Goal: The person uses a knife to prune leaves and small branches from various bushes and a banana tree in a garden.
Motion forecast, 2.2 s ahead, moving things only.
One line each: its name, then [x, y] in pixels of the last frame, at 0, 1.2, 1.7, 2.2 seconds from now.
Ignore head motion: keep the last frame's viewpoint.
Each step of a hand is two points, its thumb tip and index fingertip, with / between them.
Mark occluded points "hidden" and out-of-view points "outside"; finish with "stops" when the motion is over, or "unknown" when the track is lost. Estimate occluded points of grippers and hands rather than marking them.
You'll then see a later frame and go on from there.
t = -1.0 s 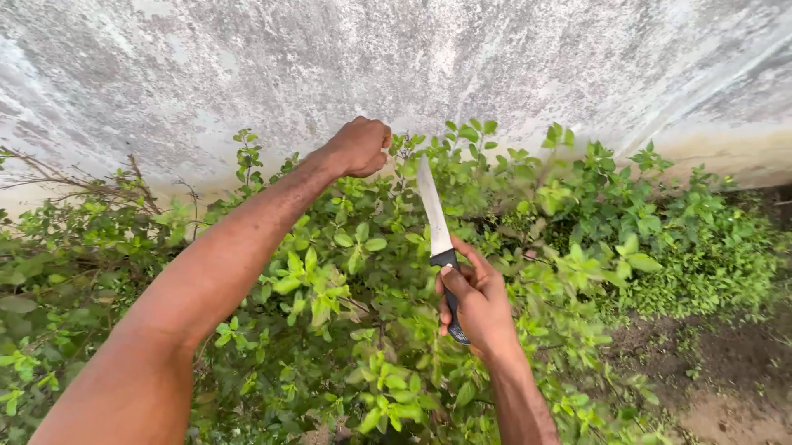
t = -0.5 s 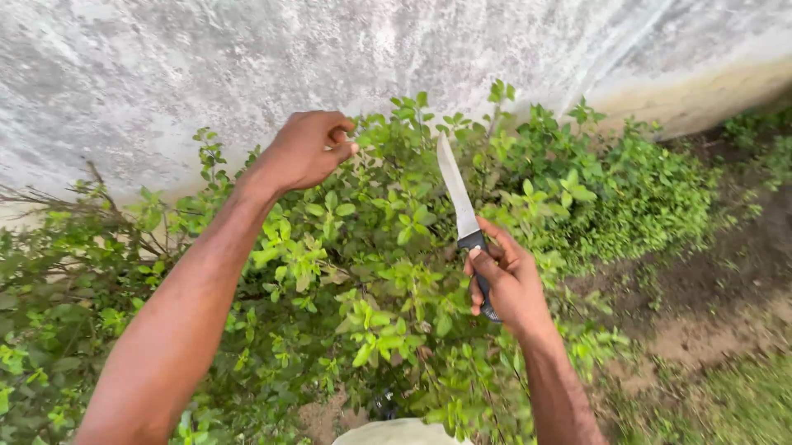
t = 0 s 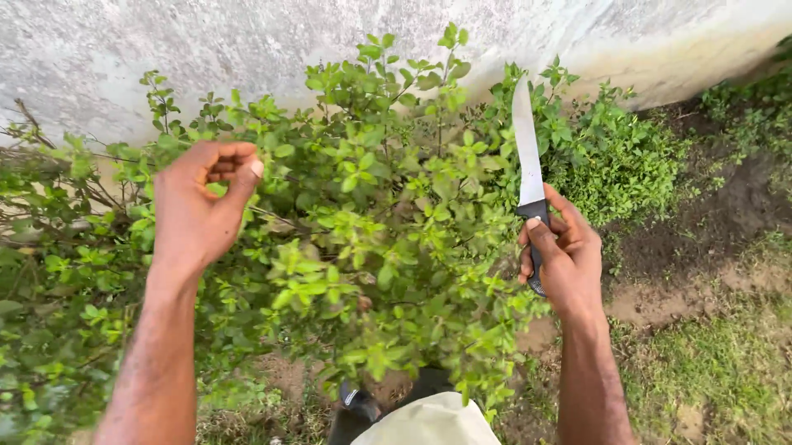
black-handled knife: [531, 192] [551, 187] [524, 199] [495, 201]
left hand: [260, 164]/[255, 146] [452, 169]/[451, 169] [455, 166]/[453, 169] [449, 169]/[446, 170]
right hand: [530, 223]/[539, 188] [575, 209]/[561, 181] [545, 222]/[522, 193] [513, 221]/[495, 193]

